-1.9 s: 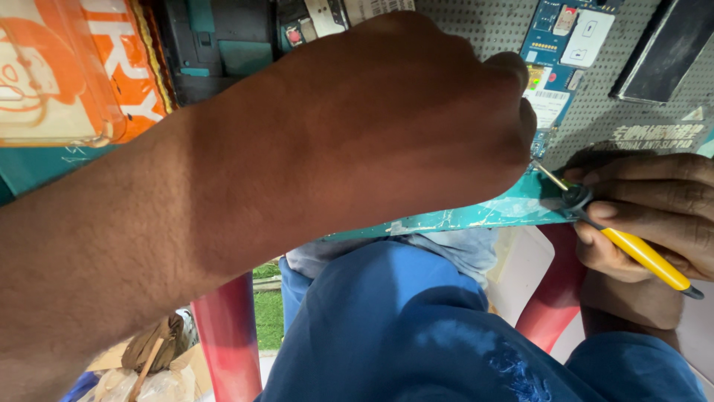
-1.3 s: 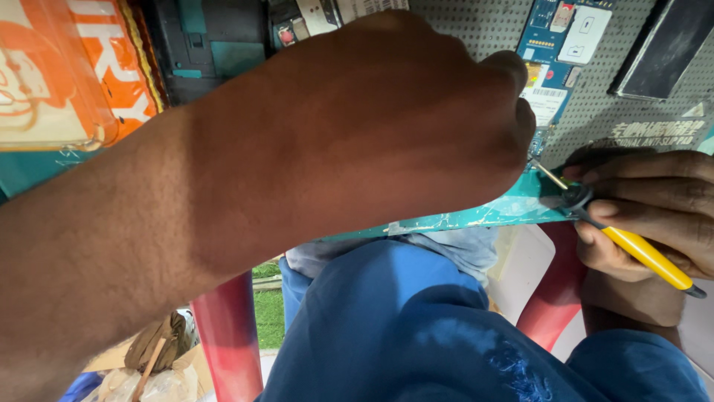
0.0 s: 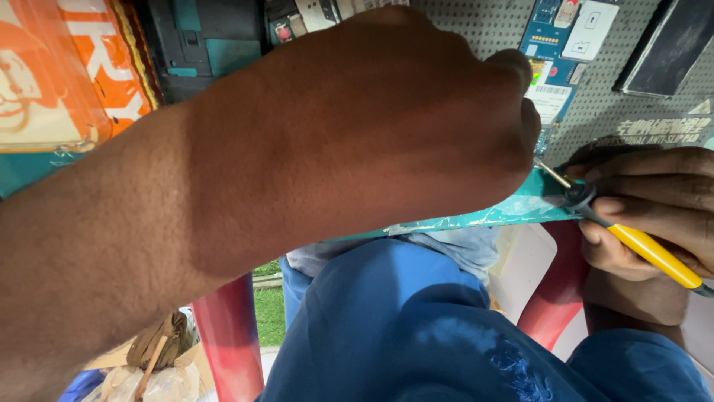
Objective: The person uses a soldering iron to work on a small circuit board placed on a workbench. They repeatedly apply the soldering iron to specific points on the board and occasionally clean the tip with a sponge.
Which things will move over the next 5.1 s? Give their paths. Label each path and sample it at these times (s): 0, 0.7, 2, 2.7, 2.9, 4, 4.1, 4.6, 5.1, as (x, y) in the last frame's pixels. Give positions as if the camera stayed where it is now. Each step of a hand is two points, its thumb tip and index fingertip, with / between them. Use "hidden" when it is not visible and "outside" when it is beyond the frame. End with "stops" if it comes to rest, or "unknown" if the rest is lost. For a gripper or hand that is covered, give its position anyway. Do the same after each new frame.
left hand: (443, 152)/(434, 129) (444, 152)/(438, 129) (453, 139)/(450, 113) (455, 135)/(458, 104) (446, 142)/(443, 113) (439, 139)/(441, 104) (442, 138)/(439, 109) (448, 141)/(450, 112) (448, 134)/(459, 104)
right hand: (573, 224)/(598, 212) (568, 225)/(595, 203) (573, 218)/(587, 202) (571, 217)/(593, 201) (574, 216)/(593, 202) (570, 211)/(588, 199) (574, 209)/(586, 199) (571, 205)/(583, 195) (568, 210)/(578, 196)

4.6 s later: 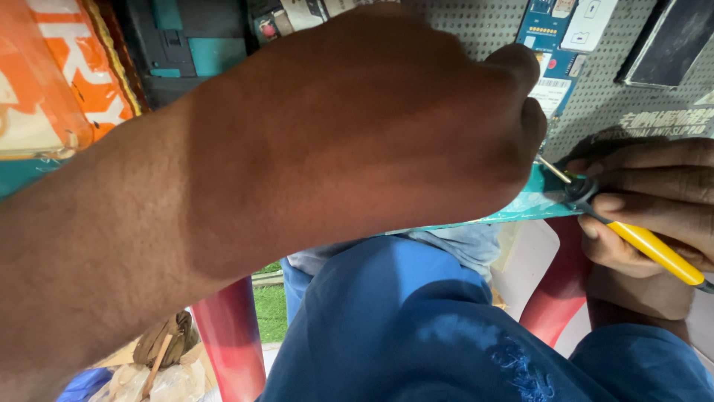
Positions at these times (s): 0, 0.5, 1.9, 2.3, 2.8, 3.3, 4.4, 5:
right hand: (576, 205)/(589, 194) (574, 209)/(584, 195) (576, 214)/(583, 195) (575, 221)/(583, 203) (571, 218)/(585, 211) (578, 220)/(587, 202) (574, 224)/(588, 217) (574, 222)/(596, 217)

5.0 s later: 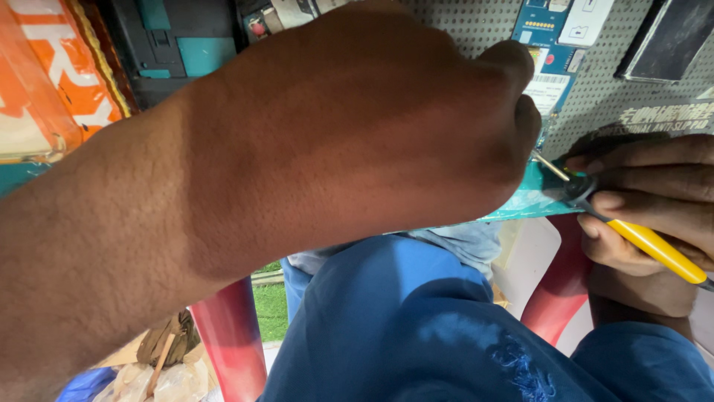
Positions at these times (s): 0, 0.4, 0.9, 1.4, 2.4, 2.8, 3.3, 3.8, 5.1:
yellow-handled soldering iron: (610, 222) (613, 224) (611, 223) (630, 219) (678, 196) (672, 190) (668, 186) (679, 182) (677, 236)
left hand: (431, 135)/(441, 103) (440, 129)/(458, 94) (443, 129)/(457, 100) (434, 135)/(442, 111) (444, 148)/(445, 116) (470, 153)/(455, 122) (472, 147)/(447, 116) (463, 161)/(445, 114) (582, 239)/(601, 200)
right hand: (573, 211)/(596, 205) (574, 215)/(589, 205) (572, 216)/(588, 203) (604, 223)/(606, 193) (654, 179)/(688, 159) (646, 175)/(683, 156) (639, 175)/(682, 156) (649, 179)/(693, 157) (626, 209)/outside

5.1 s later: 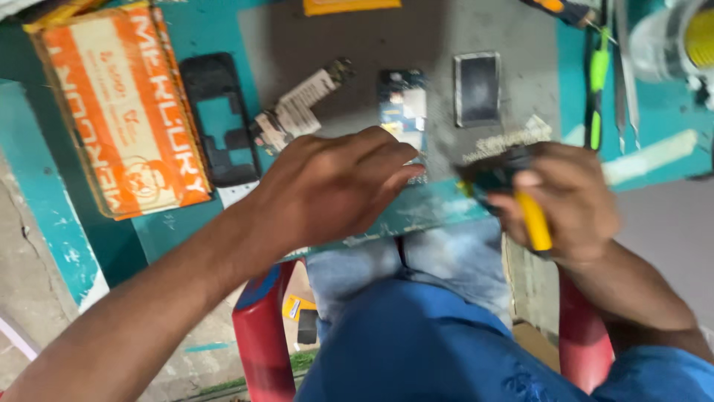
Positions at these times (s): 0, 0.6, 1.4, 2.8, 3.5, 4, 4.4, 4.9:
yellow-handled soldering iron: (522, 195) (413, 233) (430, 246) stops
small metal scraper blade: hidden hidden hidden (475, 188) (472, 200) (469, 199) (469, 204) (468, 208)
left hand: (410, 183)/(411, 163) (420, 259)/(425, 221) (433, 270)/(426, 233) (438, 268)/(433, 243) (439, 270)/(430, 240) (439, 270)/(426, 241) stops
right hand: (495, 189)/(525, 172) (480, 271)/(473, 265) unknown

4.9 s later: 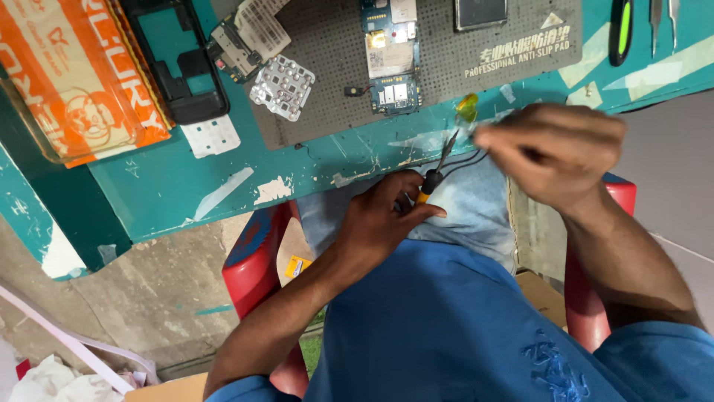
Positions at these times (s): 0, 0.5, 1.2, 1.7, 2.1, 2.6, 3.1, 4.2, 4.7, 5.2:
yellow-handled soldering iron: (428, 185) (428, 183) (426, 179) (423, 181) (427, 184) (434, 186) (429, 183) (428, 183) (432, 190) (441, 199)
small metal scraper blade: (466, 135) (471, 135) (476, 102) (474, 106) (465, 136) (471, 133) (465, 137) (536, 77) hidden hidden
left hand: (440, 214)/(419, 181) (434, 204)/(421, 182) (401, 204)/(424, 183) (402, 204)/(424, 188) (409, 197)/(426, 186) (439, 206)/(424, 187) (438, 202)/(418, 184) (439, 203)/(416, 188) (441, 211)/(422, 190) (452, 224)/(435, 200)
right hand: (487, 126)/(487, 121) (486, 131)/(489, 123) (490, 115)/(493, 110) (487, 122)/(489, 117) (478, 133)/(486, 125) (480, 132)/(487, 126) (484, 132)/(491, 128) (557, 96)/(554, 97) outside unknown

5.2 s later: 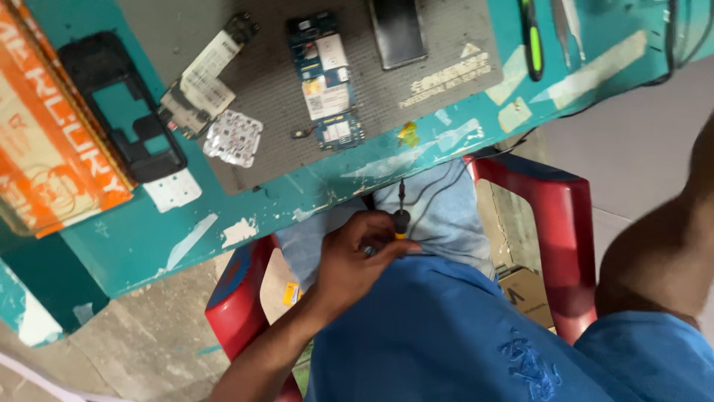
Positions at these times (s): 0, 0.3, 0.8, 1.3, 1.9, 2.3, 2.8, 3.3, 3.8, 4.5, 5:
yellow-handled soldering iron: (400, 223) (436, 220) (495, 82) (440, 0) outside outside (453, 4) (460, 2) (457, 2) (459, 0) (494, 30)
left hand: (413, 246)/(395, 225) (433, 251)/(421, 220) (322, 222)/(304, 191) (275, 145)/(281, 97) (280, 140)/(280, 83) (279, 134)/(278, 79) (274, 125)/(276, 81) (271, 123)/(276, 79) (267, 120)/(275, 83) (265, 122)/(275, 84) (266, 122)/(280, 80)

